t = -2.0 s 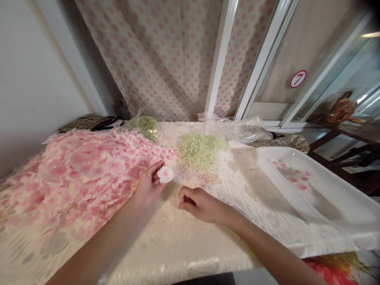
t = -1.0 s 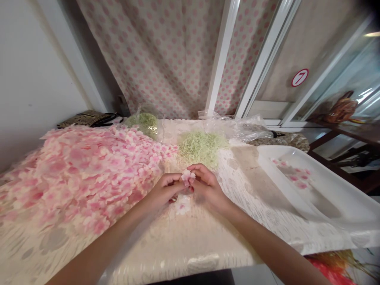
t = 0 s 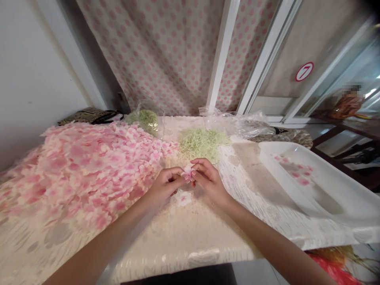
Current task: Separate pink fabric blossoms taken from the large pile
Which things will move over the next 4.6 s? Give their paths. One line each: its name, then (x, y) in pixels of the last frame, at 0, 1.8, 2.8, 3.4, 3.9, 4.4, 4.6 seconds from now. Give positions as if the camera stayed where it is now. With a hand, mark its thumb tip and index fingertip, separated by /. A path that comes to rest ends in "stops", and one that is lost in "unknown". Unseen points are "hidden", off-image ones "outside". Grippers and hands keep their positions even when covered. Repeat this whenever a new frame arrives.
pink fabric blossom cluster: (189, 173) (169, 175) (177, 182) (187, 171) (188, 173) stops
left hand: (190, 177)/(189, 183) (163, 158)/(161, 162) (174, 163)/(167, 173) (185, 174)/(183, 182) (186, 177)/(181, 187) (186, 180)/(183, 189) (186, 179)/(188, 183)
right hand: (192, 172)/(193, 165) (177, 189)/(172, 187) (190, 177)/(182, 177) (190, 177)/(191, 178) (190, 178)/(193, 180) (190, 178)/(194, 179) (189, 175)/(190, 171)

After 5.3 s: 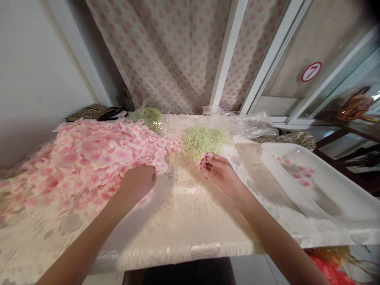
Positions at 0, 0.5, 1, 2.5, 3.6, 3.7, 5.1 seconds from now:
pink fabric blossom cluster: (205, 162) (204, 160) (199, 176) (192, 174) (196, 179) (195, 181) (191, 183)
left hand: (154, 179)/(152, 183) (146, 175)/(144, 183) (175, 166)/(172, 171) (189, 174)/(188, 180) (187, 180)/(188, 186) stops
right hand: (207, 159)/(207, 160) (202, 158)/(204, 160) (197, 184)/(200, 179) (195, 177)/(194, 175) (196, 180)/(197, 177) (196, 183)/(197, 181) (191, 183)/(194, 181)

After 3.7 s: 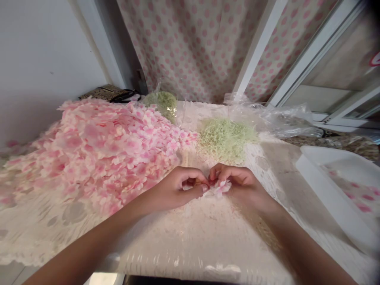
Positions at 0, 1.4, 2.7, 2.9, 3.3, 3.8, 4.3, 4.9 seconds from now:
pink fabric blossom cluster: (218, 188) (211, 189) hidden hidden hidden hidden (204, 179) (202, 185)
pink fabric blossom: hidden hidden (152, 194) (152, 194) (153, 190) (182, 191) (202, 196) (199, 199)
left hand: (208, 186)/(207, 193) (207, 185)/(206, 191) (169, 141)/(166, 147) (167, 142)/(168, 148) (148, 183)/(150, 182) (178, 184)/(170, 193) (201, 180)/(193, 188) (199, 189)/(198, 192)
right hand: (218, 191)/(221, 189) (211, 189)/(215, 187) (205, 183)/(203, 189) (209, 178)/(207, 183) (210, 178)/(203, 179) (198, 199)/(200, 199) (206, 184)/(209, 187) (203, 184)/(202, 181)

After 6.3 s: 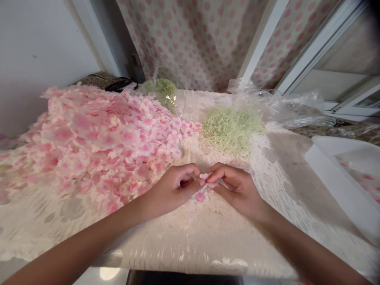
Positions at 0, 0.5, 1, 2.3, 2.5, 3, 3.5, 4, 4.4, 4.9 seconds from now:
pink fabric blossom cluster: (206, 180) (207, 184) (206, 183) (212, 192) (214, 196) (214, 200) (209, 205) (220, 178) (204, 178) (208, 179)
left hand: (204, 182)/(200, 189) (205, 183)/(202, 189) (204, 184)/(204, 189) (207, 189)/(204, 195) (207, 190)/(205, 198) (208, 196)/(206, 202) (206, 201)/(204, 210) (201, 176)/(207, 176) (204, 182)/(199, 180) (206, 181)/(202, 178)
right hand: (210, 184)/(210, 186) (210, 182)/(209, 184) (211, 183)/(210, 179) (217, 190)/(214, 195) (221, 193)/(214, 200) (225, 198)/(215, 205) (210, 204)/(211, 206) (221, 177)/(223, 174) (222, 181)/(216, 175) (217, 184)/(215, 183)

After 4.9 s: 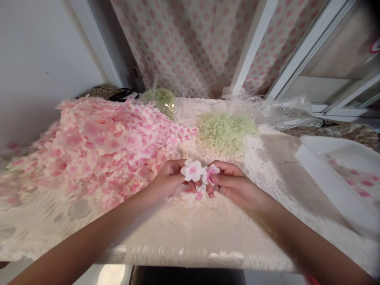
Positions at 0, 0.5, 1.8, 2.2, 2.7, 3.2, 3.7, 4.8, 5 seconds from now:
pink fabric blossom cluster: (201, 173) (208, 165) (203, 180) outside outside (326, 173) stops
pink fabric blossom: (199, 195) (199, 195) (199, 195) (199, 195) (199, 195) (199, 195) (196, 170) (184, 158) (187, 158)
left hand: (201, 177)/(199, 176) (202, 170)/(199, 174) (201, 179)/(199, 174) (196, 160)/(202, 155) (196, 161)/(204, 157) (187, 157)/(190, 161) (196, 168)/(196, 166) (185, 154)/(182, 155) (189, 157)/(184, 153)
right hand: (211, 179)/(209, 178) (213, 173)/(213, 173) (212, 178)/(208, 180) outside (329, 181)/(328, 185) (227, 186)/(217, 184) (198, 178)/(197, 181) (201, 170)/(198, 169) (201, 166)/(199, 164)

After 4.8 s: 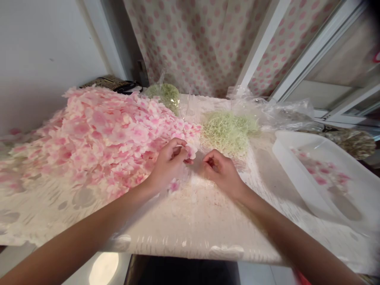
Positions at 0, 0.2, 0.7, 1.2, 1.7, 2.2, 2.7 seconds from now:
pink fabric blossom: (190, 153) (192, 153) (200, 161) (201, 165) (204, 165) (205, 174) (205, 181)
pink fabric blossom: (174, 187) (174, 187) (174, 187) (174, 187) (174, 187) (178, 185) (193, 169)
left hand: (192, 148)/(189, 150) (195, 152)/(190, 148) (199, 160)/(199, 160) (200, 168)/(203, 167) (174, 174)/(171, 176) (177, 179)/(175, 182) (190, 166)/(190, 169)
right hand: (205, 165)/(203, 164) (206, 161)/(203, 159) (206, 164)/(204, 167) (206, 166)/(205, 165) (208, 164)/(206, 165) (203, 175)/(204, 177) (202, 182)/(203, 182)

